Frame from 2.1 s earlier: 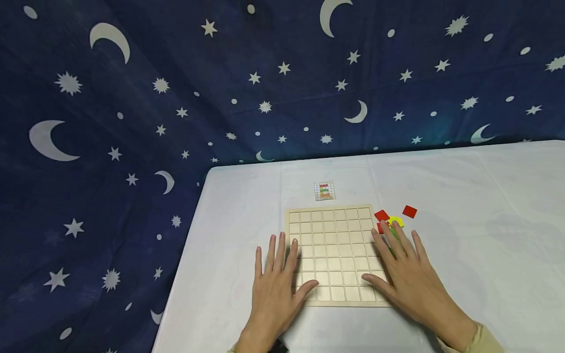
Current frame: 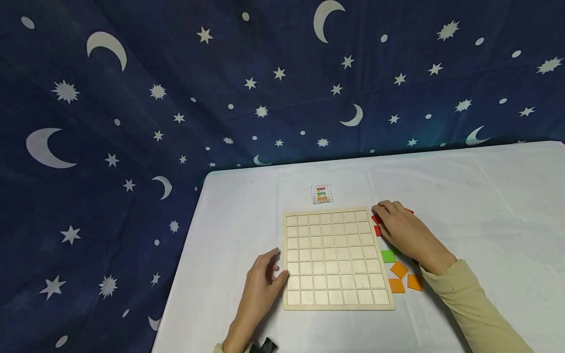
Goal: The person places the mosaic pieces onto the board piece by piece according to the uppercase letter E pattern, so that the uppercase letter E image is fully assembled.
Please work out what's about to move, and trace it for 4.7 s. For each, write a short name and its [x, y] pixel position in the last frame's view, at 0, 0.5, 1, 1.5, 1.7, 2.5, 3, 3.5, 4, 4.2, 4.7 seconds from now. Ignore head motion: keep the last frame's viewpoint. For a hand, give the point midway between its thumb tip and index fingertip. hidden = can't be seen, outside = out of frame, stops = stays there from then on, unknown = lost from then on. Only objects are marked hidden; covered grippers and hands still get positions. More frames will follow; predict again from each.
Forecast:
red square tile: [376, 219] [376, 219] [377, 219] [378, 220] [378, 221] [367, 222] [350, 225] [342, 228] stops
right hand: [379, 218] [380, 220] [382, 221] [382, 223] [382, 223] [369, 223] [351, 227] [343, 228] stops

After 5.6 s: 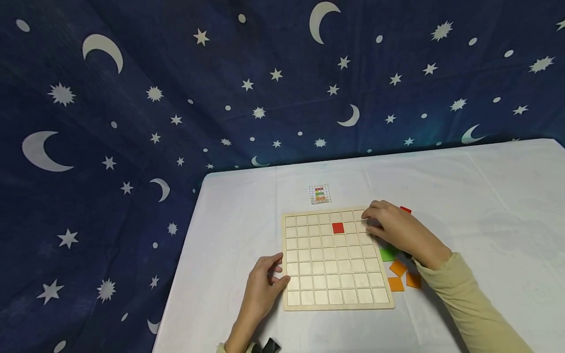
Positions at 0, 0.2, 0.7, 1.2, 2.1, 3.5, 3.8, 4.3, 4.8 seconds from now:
red square tile: hidden hidden [378, 230] [379, 231] [361, 229] [326, 228] stops
right hand: [368, 227] [372, 229] [378, 234] [379, 235] [361, 232] [325, 229] [325, 230] [327, 228] [346, 221]

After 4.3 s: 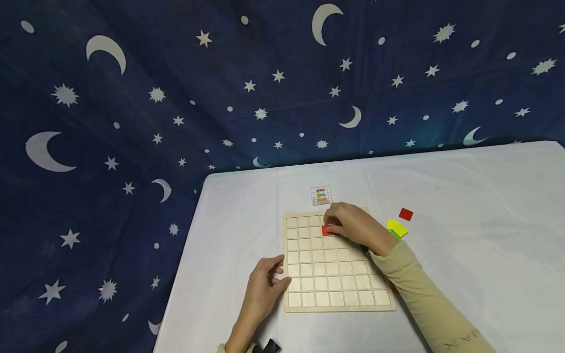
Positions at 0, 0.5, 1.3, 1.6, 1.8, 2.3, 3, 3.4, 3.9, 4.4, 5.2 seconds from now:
red square tile: [406, 214] [406, 214] hidden hidden hidden [408, 211] [406, 212] [394, 212] [369, 213] [348, 216] [324, 225]
right hand: [329, 229] [347, 222] [381, 216] [391, 217] [396, 216] [406, 214] [408, 215] [396, 216] [371, 216] [349, 220] [325, 226]

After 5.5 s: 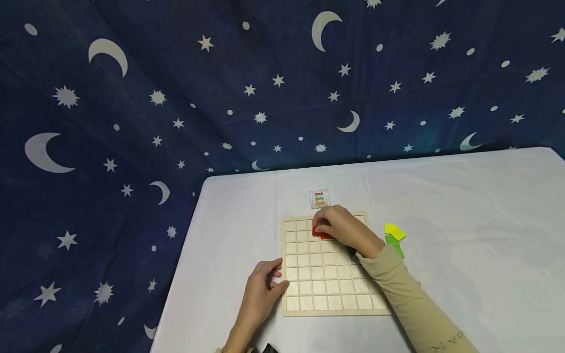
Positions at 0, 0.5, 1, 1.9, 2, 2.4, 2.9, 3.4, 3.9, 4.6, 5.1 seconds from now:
yellow square tile: [397, 232] [397, 232] [397, 232] [397, 232] [397, 232] [397, 232] [397, 232] [396, 229] [397, 229] [364, 229] [336, 237]
right hand: [316, 231] [313, 234] [313, 234] [352, 226] [358, 225] [378, 225] [393, 231] [394, 234] [395, 233] [365, 230] [337, 238]

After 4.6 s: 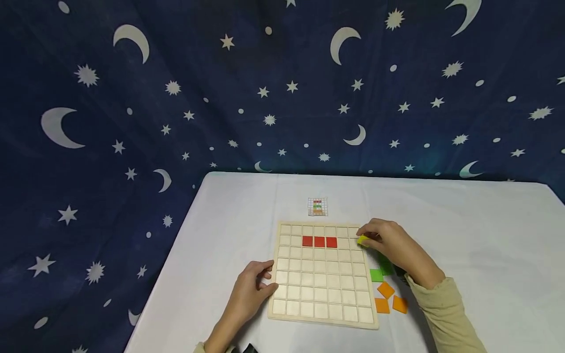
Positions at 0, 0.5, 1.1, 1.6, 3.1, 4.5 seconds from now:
yellow square tile: [362, 240] [333, 245] [310, 251] stops
right hand: [362, 242] [334, 246] [310, 251] [306, 253] [348, 241] [384, 259]

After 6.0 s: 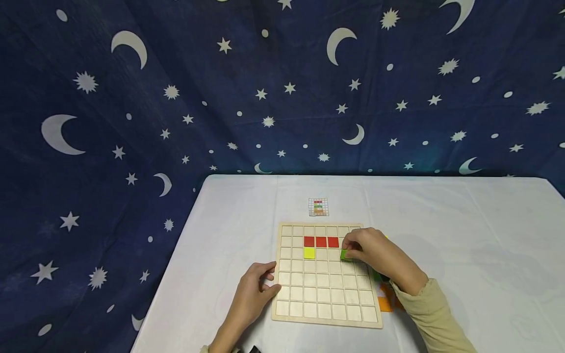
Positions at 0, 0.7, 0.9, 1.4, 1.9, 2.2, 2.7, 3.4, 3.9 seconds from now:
green square tile: [345, 255] [316, 262] [310, 264] stops
right hand: [348, 256] [316, 265] [311, 267] [310, 268] [319, 264] [342, 260] [377, 264] [390, 275] [391, 274]

